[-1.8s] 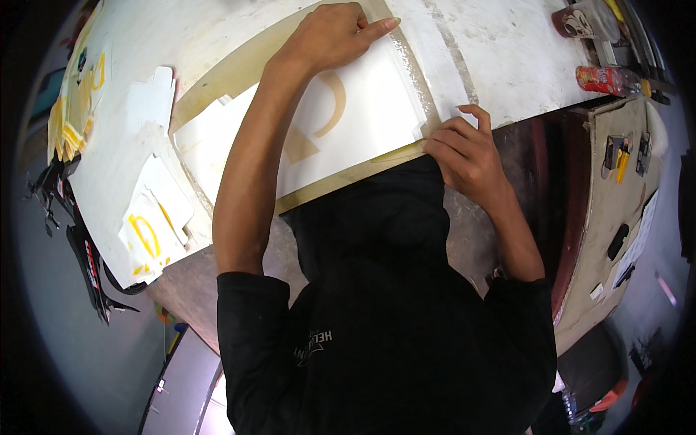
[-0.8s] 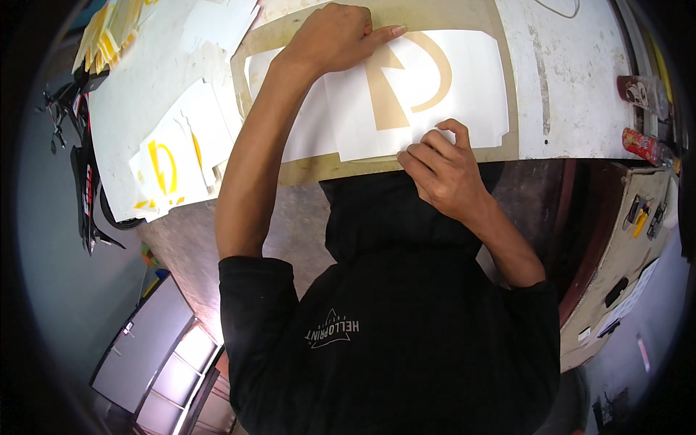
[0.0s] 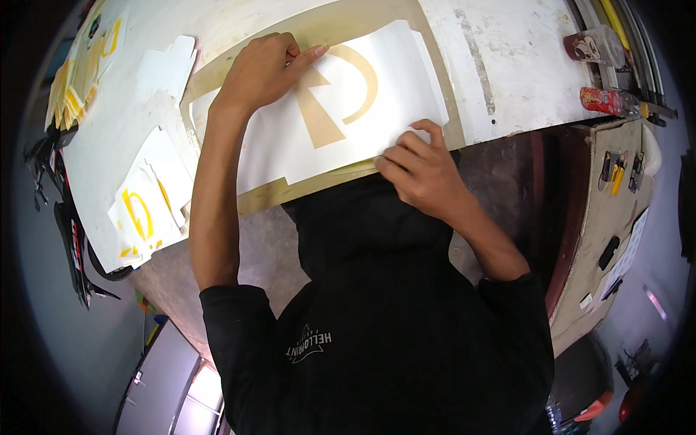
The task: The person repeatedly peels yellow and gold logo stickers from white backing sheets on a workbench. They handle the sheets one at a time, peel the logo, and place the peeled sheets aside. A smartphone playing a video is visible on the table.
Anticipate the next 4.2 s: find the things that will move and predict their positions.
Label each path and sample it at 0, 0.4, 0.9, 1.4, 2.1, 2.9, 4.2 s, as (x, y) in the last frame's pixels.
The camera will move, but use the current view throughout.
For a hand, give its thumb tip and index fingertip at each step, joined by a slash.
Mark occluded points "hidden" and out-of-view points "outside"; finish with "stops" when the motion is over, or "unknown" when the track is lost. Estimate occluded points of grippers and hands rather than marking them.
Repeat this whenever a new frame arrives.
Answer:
white sheet with gold logo: (353, 101) (362, 101) (362, 105) (369, 101) (369, 101) (372, 100) (366, 102)
flat yellow plastic strip: (357, 166) (386, 156) (430, 139) (476, 87) stops
left hand: (321, 53)/(290, 62) (364, 58)/(343, 40) (375, 107)/(361, 78) (373, 114)/(380, 76) (400, 112)/(403, 66) (401, 115)/(404, 67) (407, 116)/(406, 68)
right hand: (391, 167)/(383, 164) (416, 161)/(410, 157) (456, 151)/(461, 138) (425, 125)/(441, 102) (409, 131)/(421, 104) (426, 120)/(441, 112) (425, 110)/(440, 110)

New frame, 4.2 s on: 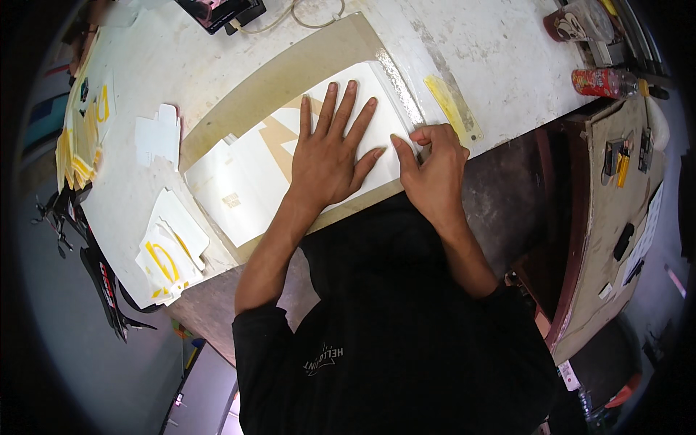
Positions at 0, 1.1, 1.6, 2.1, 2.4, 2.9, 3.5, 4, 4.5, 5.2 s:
white sheet with gold logo: (339, 145) (332, 146) (333, 146) (335, 145) (336, 144) (325, 150) (333, 146) stops
right hand: (399, 140)/(414, 137) (398, 148)/(407, 155) (402, 144)/(410, 150) (410, 143)/(423, 144) (408, 147)/(415, 132) (401, 147)/(406, 129) (396, 142)/(409, 141) (397, 142)/(413, 142) (391, 146)/(406, 144) (399, 149)/(405, 154)

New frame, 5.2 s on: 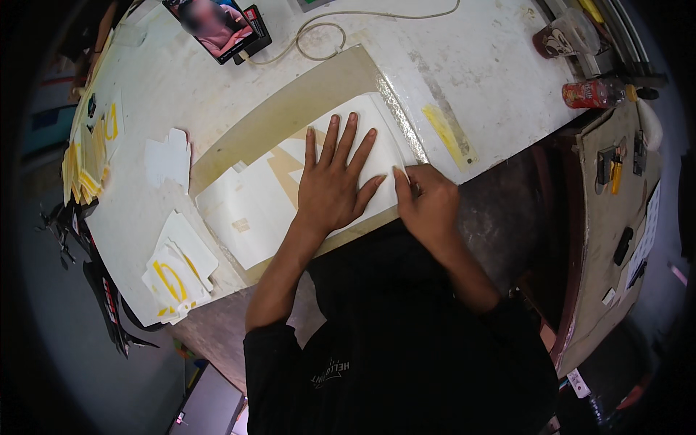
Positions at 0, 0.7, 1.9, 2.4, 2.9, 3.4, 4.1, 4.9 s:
right hand: (400, 174)/(406, 178) (399, 176)/(406, 184) (382, 187)/(380, 180) (388, 185)/(383, 180) (419, 190)/(401, 173) (408, 202)/(400, 191) (371, 107)/(363, 92) (368, 107)/(362, 96)

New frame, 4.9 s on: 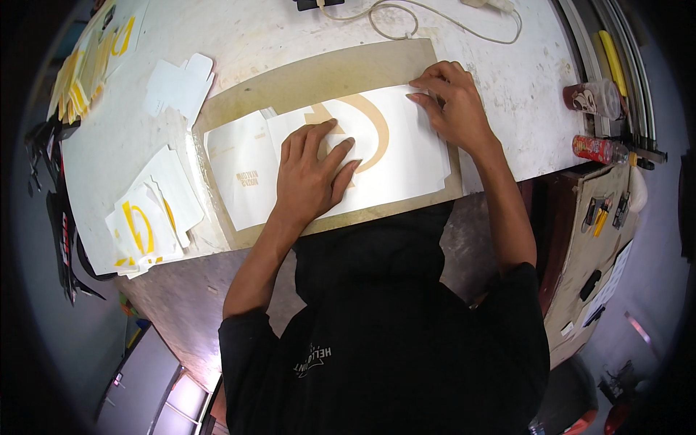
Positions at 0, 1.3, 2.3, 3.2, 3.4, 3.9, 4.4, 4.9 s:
white sheet with gold logo: (367, 151) (348, 154) (346, 150) (347, 151) stops
left hand: (351, 164)/(347, 142) (347, 145)/(348, 133) (336, 156)/(342, 137) (335, 157)/(341, 140) (336, 156)/(343, 138) (338, 154)/(345, 135) (341, 153)/(346, 122) (343, 151)/(347, 123)
right hand: (416, 97)/(415, 85) (379, 164)/(377, 141) (365, 158)/(369, 133) (361, 156)/(368, 123) (362, 155)/(370, 122) (365, 151)/(373, 121) stops

